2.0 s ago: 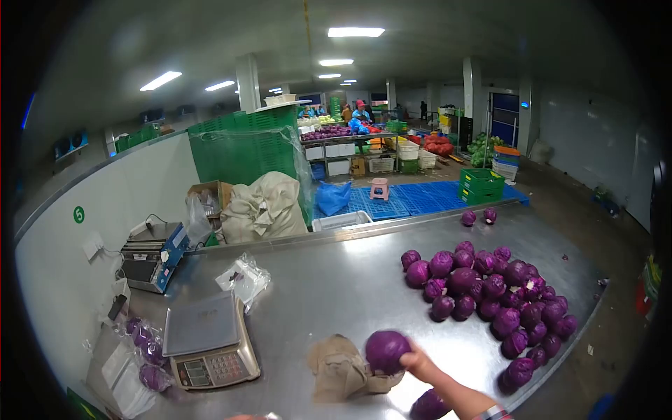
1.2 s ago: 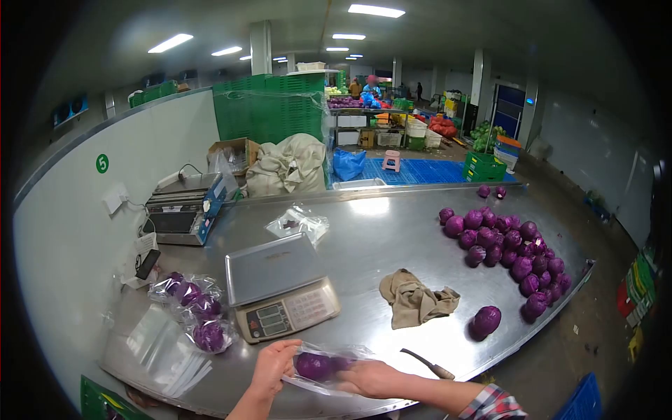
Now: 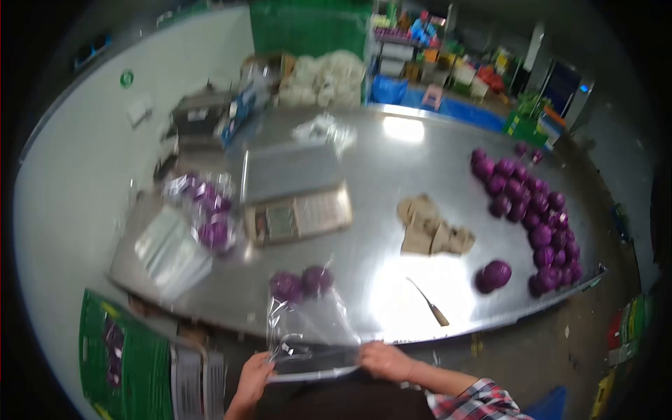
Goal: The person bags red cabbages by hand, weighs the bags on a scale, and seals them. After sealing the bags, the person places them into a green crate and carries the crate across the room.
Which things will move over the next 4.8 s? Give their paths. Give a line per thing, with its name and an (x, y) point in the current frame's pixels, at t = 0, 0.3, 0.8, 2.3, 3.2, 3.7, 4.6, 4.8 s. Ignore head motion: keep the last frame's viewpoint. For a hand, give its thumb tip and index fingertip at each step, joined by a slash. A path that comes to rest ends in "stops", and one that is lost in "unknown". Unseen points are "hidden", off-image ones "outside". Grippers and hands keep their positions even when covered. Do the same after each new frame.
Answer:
red cabbage: (286, 286) (289, 310) (281, 317) (288, 311) (292, 313) (294, 314) (129, 336) (98, 385)
red cabbage: (317, 279) (323, 308) (314, 322) (323, 316) (328, 315) (323, 317) (142, 343) (102, 370)
clear plastic bag: (309, 325) (316, 352) (301, 357) (306, 335) (314, 312) (306, 319) (136, 339) (97, 375)
left hand: (272, 363)/(272, 355) (279, 387)/(283, 393) (269, 391)/(275, 392) (273, 352)/(276, 347) (315, 315)/(306, 296) (284, 293)/(291, 297) (115, 346)/(122, 333) (89, 389)/(93, 378)
right hand: (368, 366)/(362, 362) (368, 388)/(372, 380) (341, 400)/(343, 398) (349, 343)/(344, 343) (325, 295)/(323, 290) (326, 332)/(317, 297) (144, 326)/(153, 324) (106, 364)/(106, 357)

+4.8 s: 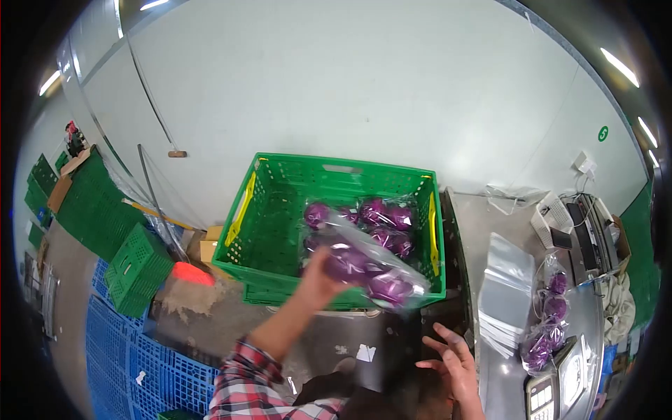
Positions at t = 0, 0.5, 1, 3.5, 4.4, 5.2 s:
red cabbage: (344, 265) (261, 259) hidden hidden hidden hidden
red cabbage: (390, 289) (281, 269) hidden hidden hidden hidden
clear plastic bag: (368, 268) (270, 263) hidden hidden hidden hidden
left hand: (325, 245)/(346, 243) (259, 249)/(252, 250) (396, 228)/(394, 226) outside unknown
right hand: (447, 352)/(442, 330) (454, 355)/(445, 355) (446, 398)/(437, 397) unknown

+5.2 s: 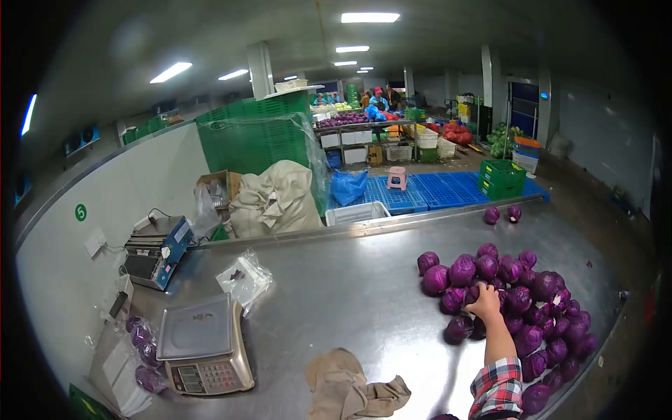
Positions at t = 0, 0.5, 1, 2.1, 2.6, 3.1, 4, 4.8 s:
red cabbage: (415, 412) outside outside outside (242, 410) outside outside outside

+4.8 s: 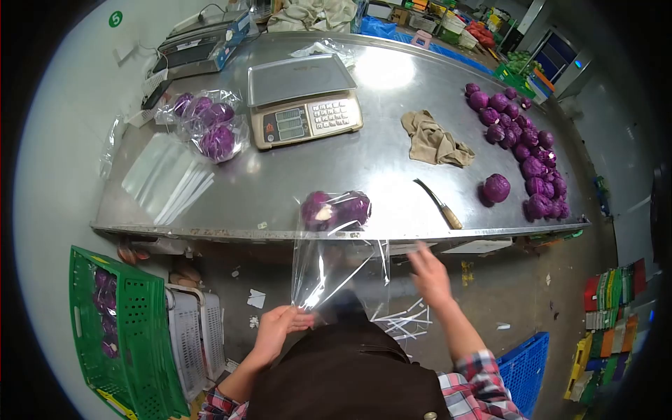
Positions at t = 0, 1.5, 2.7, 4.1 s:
red cabbage: (353, 209) (369, 194) (327, 201) hidden
red cabbage: (318, 211) hidden (282, 198) hidden
clear plastic bag: (338, 255) (351, 196) (305, 200) hidden
left hand: (294, 309)/(304, 314) (366, 206)/(362, 189) (256, 186)/(276, 187) (133, 396)/(133, 403)
right hand: (423, 276)/(418, 255) (396, 213)/(394, 228) (345, 188)/(336, 197) (174, 287)/(180, 295)

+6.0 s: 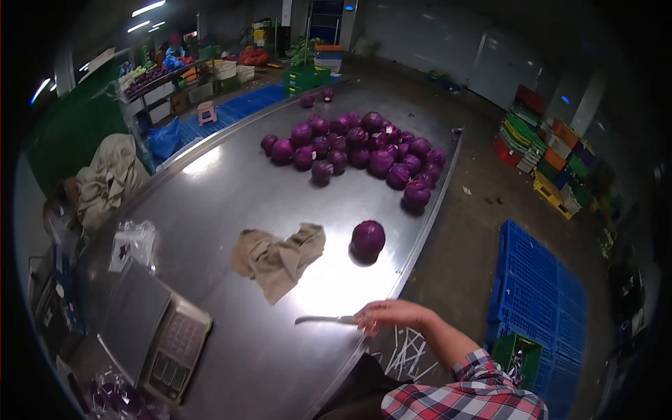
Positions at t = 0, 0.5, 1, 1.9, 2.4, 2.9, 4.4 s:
red cabbage: (398, 176) (396, 171) (395, 166) (297, 336) (300, 348) (289, 322) (164, 396)
red cabbage: (322, 171) (322, 171) (322, 171) (322, 171) (322, 171) (319, 183) (180, 382)
clear plastic bag: hidden hidden (236, 338) (300, 347) (298, 344) (294, 311) (155, 373)

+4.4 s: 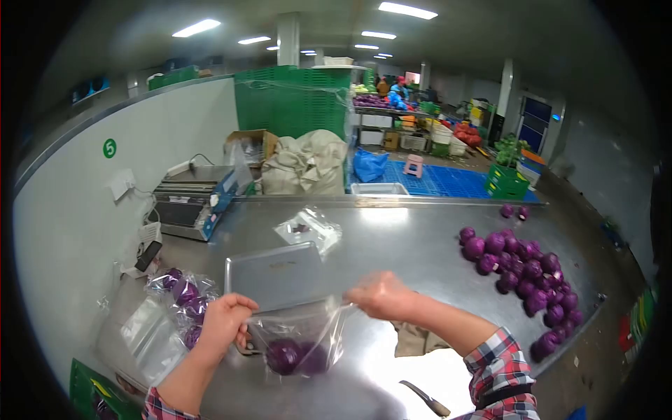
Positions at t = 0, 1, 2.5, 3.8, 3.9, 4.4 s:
red cabbage: (284, 355) (280, 254) (319, 399) outside outside outside
red cabbage: (312, 358) (262, 270) (290, 386) outside (273, 419) (277, 415)
clear plastic bag: (297, 338) (254, 241) (294, 409) outside stops
left hand: (246, 311)/(253, 308) (229, 283)/(211, 261) (255, 398)/(259, 400) outside outside outside
right hand: (357, 303)/(350, 301) (335, 232)/(344, 216) outside/(336, 387) outside outside outside

